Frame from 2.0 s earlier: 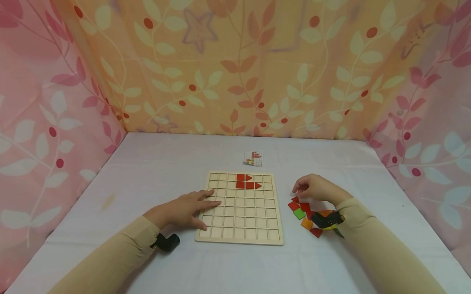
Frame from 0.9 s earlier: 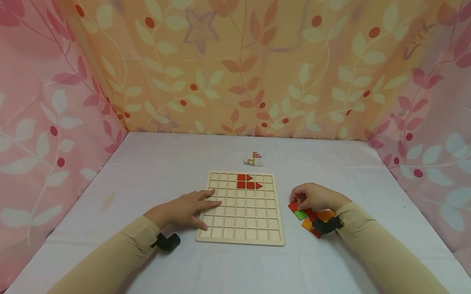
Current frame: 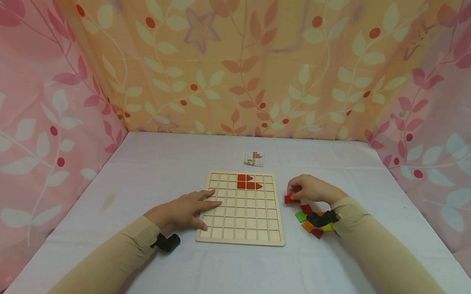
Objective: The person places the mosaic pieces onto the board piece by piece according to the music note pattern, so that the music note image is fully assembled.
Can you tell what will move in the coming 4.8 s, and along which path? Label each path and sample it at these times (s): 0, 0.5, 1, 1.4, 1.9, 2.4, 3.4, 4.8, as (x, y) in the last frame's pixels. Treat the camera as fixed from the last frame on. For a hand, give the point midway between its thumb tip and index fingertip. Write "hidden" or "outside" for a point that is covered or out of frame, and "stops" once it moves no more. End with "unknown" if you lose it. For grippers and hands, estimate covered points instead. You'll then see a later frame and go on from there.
red square tile: (289, 199) (261, 191) (244, 191) stops
right hand: (290, 200) (263, 190) (245, 189) (242, 191) (242, 192) (243, 193) (288, 190) (309, 209)

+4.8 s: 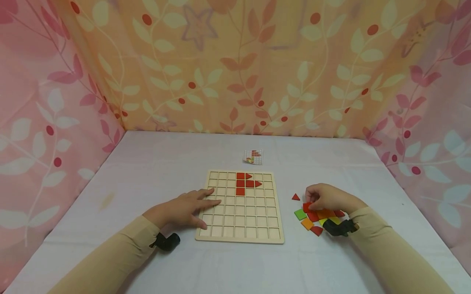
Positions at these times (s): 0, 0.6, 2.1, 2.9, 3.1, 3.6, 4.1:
red square tile: (308, 207) (295, 197) (250, 191) stops
right hand: (308, 207) (297, 195) (251, 189) (252, 191) (257, 187) (284, 189) (308, 201)

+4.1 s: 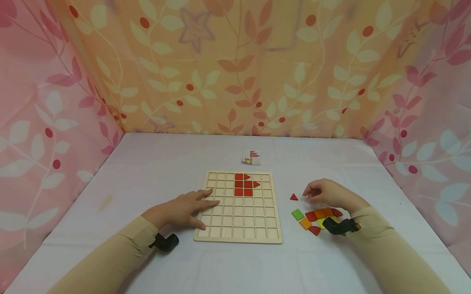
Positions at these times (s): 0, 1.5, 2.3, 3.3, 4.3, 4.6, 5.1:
red square tile: (311, 216) (308, 211) (274, 191) (257, 192) stops
right hand: (306, 201) (307, 212) (276, 192) (259, 191) (262, 193) (273, 190) (291, 194)

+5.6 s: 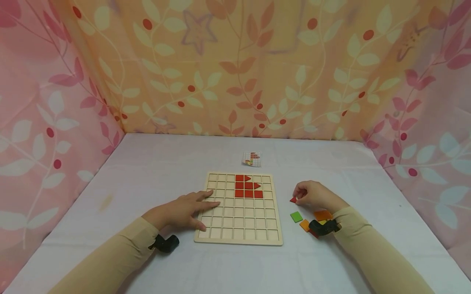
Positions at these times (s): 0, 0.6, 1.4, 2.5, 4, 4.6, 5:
red triangle tile: (294, 199) (292, 197) (269, 192) stops
right hand: (295, 201) (296, 200) (269, 193) (276, 191) (306, 223) (308, 226) (309, 223)

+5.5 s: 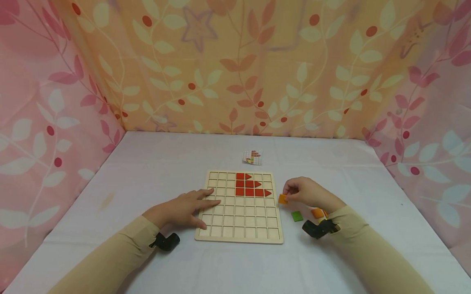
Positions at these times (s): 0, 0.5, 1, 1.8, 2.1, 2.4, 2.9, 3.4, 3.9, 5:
orange square tile: (283, 199) (255, 195) (242, 199) stops
light green square tile: (297, 216) (297, 216) (297, 216) (297, 216) (297, 216) (297, 216) (297, 216) (297, 216) (297, 216) (288, 207)
right hand: (284, 199) (257, 194) (243, 197) (240, 200) (240, 201) (244, 198) (273, 193) (301, 202) (300, 216) (290, 211)

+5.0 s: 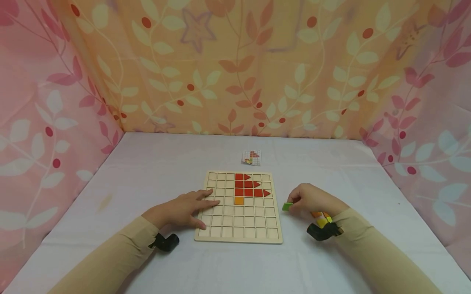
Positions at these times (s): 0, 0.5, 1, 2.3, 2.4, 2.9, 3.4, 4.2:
light green square tile: (287, 207) (262, 201) (243, 206) (238, 210) stops
right hand: (289, 211) (263, 202) (244, 205) (241, 209) (244, 207) (273, 199) (303, 204) (316, 214)

